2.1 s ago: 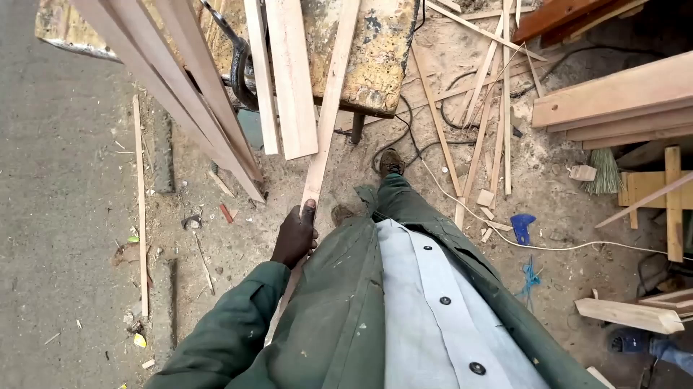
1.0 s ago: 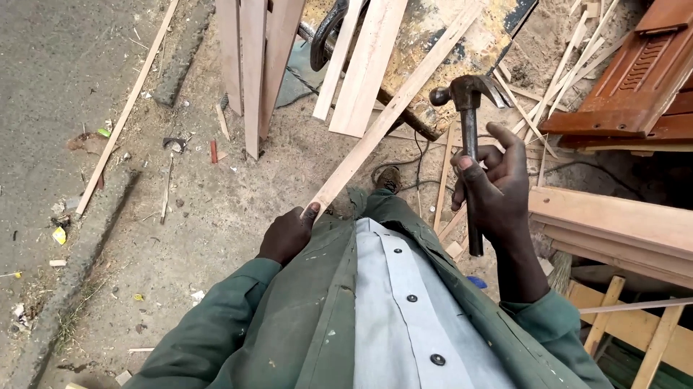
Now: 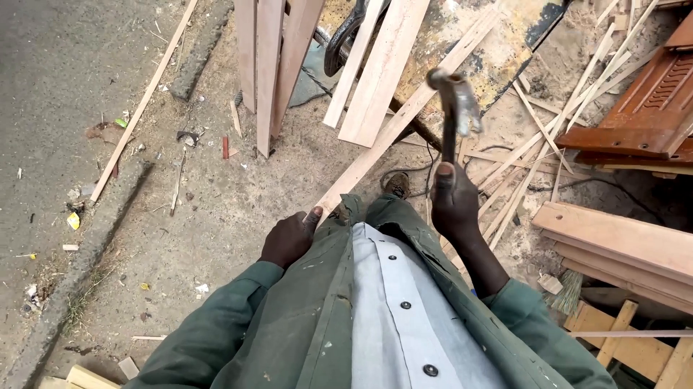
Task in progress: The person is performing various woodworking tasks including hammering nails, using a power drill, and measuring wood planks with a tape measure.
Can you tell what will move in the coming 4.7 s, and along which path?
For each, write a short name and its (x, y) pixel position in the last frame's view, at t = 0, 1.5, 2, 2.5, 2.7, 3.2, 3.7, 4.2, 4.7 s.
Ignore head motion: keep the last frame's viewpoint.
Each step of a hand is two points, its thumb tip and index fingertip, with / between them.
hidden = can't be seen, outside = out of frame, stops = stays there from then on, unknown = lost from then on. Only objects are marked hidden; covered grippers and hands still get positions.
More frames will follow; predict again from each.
long narrow pale wooden strip: (349, 179) (348, 171) (345, 170) (356, 175) (349, 177) (349, 181) (348, 189) (368, 155) (407, 147)
metal claw hammer: (449, 135) (490, 135) (472, 112) (478, 148) (461, 138) (449, 149) (511, 119) (435, 182) (485, 166)
left hand: (322, 202)/(312, 231) (320, 195)/(310, 224) (312, 205)/(319, 225) (319, 201)/(318, 227) (316, 203)/(316, 230) (303, 210)/(293, 240) (311, 201)/(317, 219) (370, 152)/(365, 179) (411, 160)/(398, 171)
right hand: (450, 161)/(439, 186) (462, 157)/(452, 146) (472, 135)/(454, 165) (464, 169)/(462, 175) (462, 150)/(449, 159) (453, 160)/(440, 173) (473, 145)/(478, 156) (425, 181)/(435, 189) (472, 149)/(477, 168)

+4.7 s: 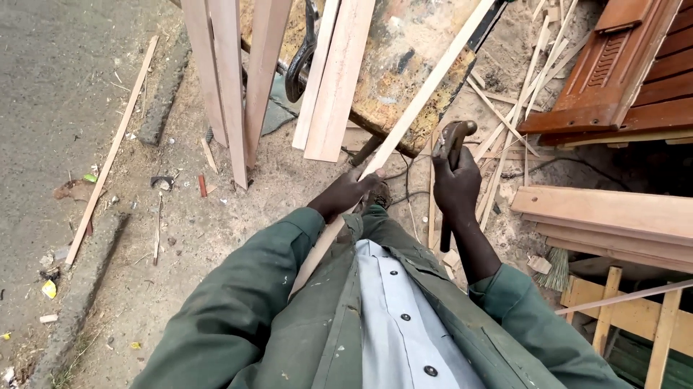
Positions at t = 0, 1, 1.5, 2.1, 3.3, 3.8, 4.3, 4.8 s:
long narrow pale wooden strip: (377, 162) (371, 149) (359, 185) (338, 186) (295, 205) (326, 220) (318, 223) (320, 229)
metal claw hammer: (450, 168) (427, 191) (386, 184) (375, 181) (362, 189) (401, 178) (455, 157) (412, 156)
left hand: (383, 173)/(373, 185) (376, 164)/(369, 167) (349, 166)/(357, 163) (242, 327)/(245, 314) (301, 236)/(269, 209) (289, 254)/(286, 279) (252, 301)/(246, 334) (255, 307)/(257, 337)
right hand: (436, 154)/(444, 170) (411, 167)/(413, 183) (369, 159)/(376, 165) (363, 160)/(364, 161) (330, 174)/(343, 180) (368, 148)/(377, 183) (459, 165)/(442, 185) (414, 158)/(413, 180)

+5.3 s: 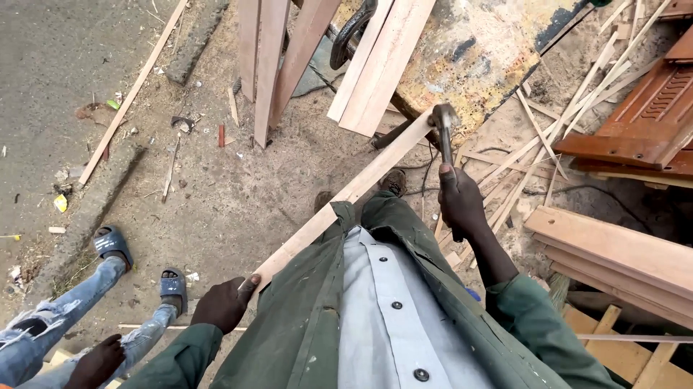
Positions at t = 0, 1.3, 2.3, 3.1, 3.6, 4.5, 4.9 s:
long narrow pale wooden strip: (334, 209) (328, 199) (332, 191) (331, 196) (333, 196) (331, 199) (334, 194)
metal claw hammer: (447, 157) (464, 131) (459, 121) (476, 114) (478, 110) (479, 125) (587, 99)
right hand: (456, 165)/(450, 180) (472, 125)/(461, 155) (462, 143)/(449, 164) (470, 144)/(469, 159) (477, 139)/(473, 161) (476, 152)/(459, 173) (571, 123)/(526, 139)

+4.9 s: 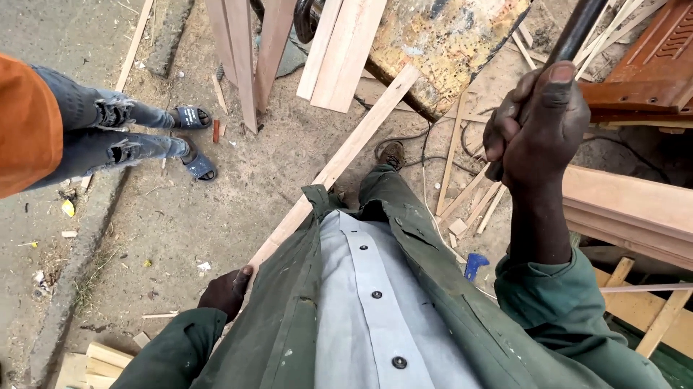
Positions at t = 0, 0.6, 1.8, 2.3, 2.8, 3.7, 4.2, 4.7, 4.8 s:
long narrow pale wooden strip: (322, 182) (317, 184) (317, 180) (316, 174) (318, 176) (288, 186) (302, 177) (310, 158) (310, 157)
metal claw hammer: (563, 54) (392, 140) (534, 64) (564, 64) (568, 62) (441, 92) (435, 109) (432, 32) (432, 30)
left hand: (245, 267)/(245, 297) (244, 269)/(250, 291) (246, 269)/(252, 293) (245, 265)/(249, 292) (247, 265)/(250, 295) (216, 281)/(236, 297) (244, 267)/(265, 274) (266, 255)/(268, 255) (273, 236)/(263, 257)
right hand: (545, 84)/(502, 106) (410, 170)/(428, 168) (481, 111)/(463, 128) (490, 115)/(472, 120) (494, 116)/(473, 118) (436, 108)/(433, 121) (421, 125)/(425, 139) (418, 48)/(435, 68) (427, 52)/(432, 69)

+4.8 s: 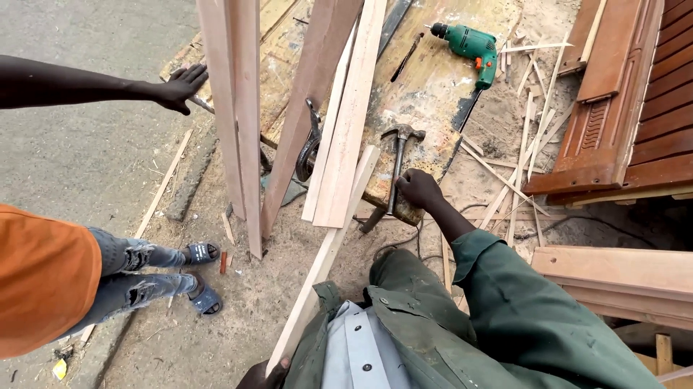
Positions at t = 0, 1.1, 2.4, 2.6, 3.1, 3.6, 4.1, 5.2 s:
long narrow pale wooden strip: (318, 270) (352, 270) (334, 263) (335, 263) (334, 262) (340, 265) (344, 267) (334, 260)
green corded power drill: (472, 44) (485, 31) (400, 158) (394, 153) (393, 146) (379, 134) (363, 131) (433, 103)
left hand: (290, 353)/(281, 379) (337, 360)/outside (291, 341)/(281, 377) (293, 341)/(281, 379) (293, 342)/(283, 378) (297, 350)/(290, 382) (300, 352)/(292, 383) (298, 352)/(288, 375)
right hand: (398, 178)/(405, 188) (494, 39)/(503, 43) (421, 175)/(426, 160) (418, 164)/(422, 155) (408, 143)/(413, 157) (390, 146)/(409, 128) (378, 147)/(396, 132) (451, 97)/(442, 104)

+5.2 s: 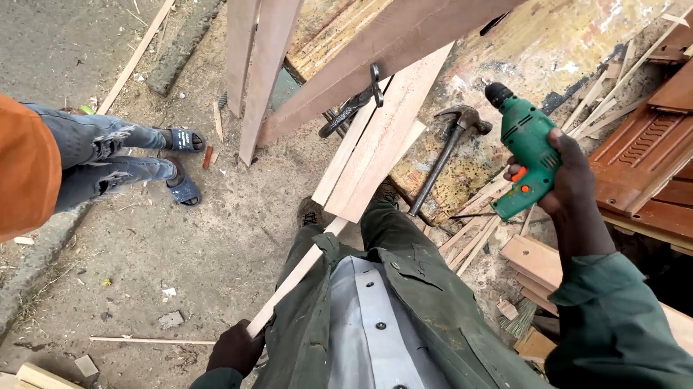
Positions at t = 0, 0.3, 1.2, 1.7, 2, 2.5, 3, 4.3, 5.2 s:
long narrow pale wooden strip: (329, 234) (328, 250) (335, 244) (323, 243) (319, 250) (321, 250) (322, 251) hidden (373, 229)
metal claw hammer: (445, 153) (445, 153) (487, 166) (456, 205) (480, 202) (482, 205) (436, 205) (451, 157) (469, 177)
green corded power drill: (531, 137) (546, 72) (547, 88) stops
left hand: (270, 324)/(256, 338) (267, 348)/(259, 327) (268, 343)/(256, 328) (239, 343)/(232, 324) (229, 356)/(222, 335) (228, 359)/(222, 342) (233, 360)/(223, 346) unknown
right hand: (555, 134)/(532, 123) (560, 71)/(550, 94) (483, 163)/(482, 178) (468, 194)/(443, 220) (487, 215)/(460, 224) (479, 221)/(457, 221) (441, 196)/(427, 221) (438, 158)/(444, 154) (450, 179)/(457, 173)

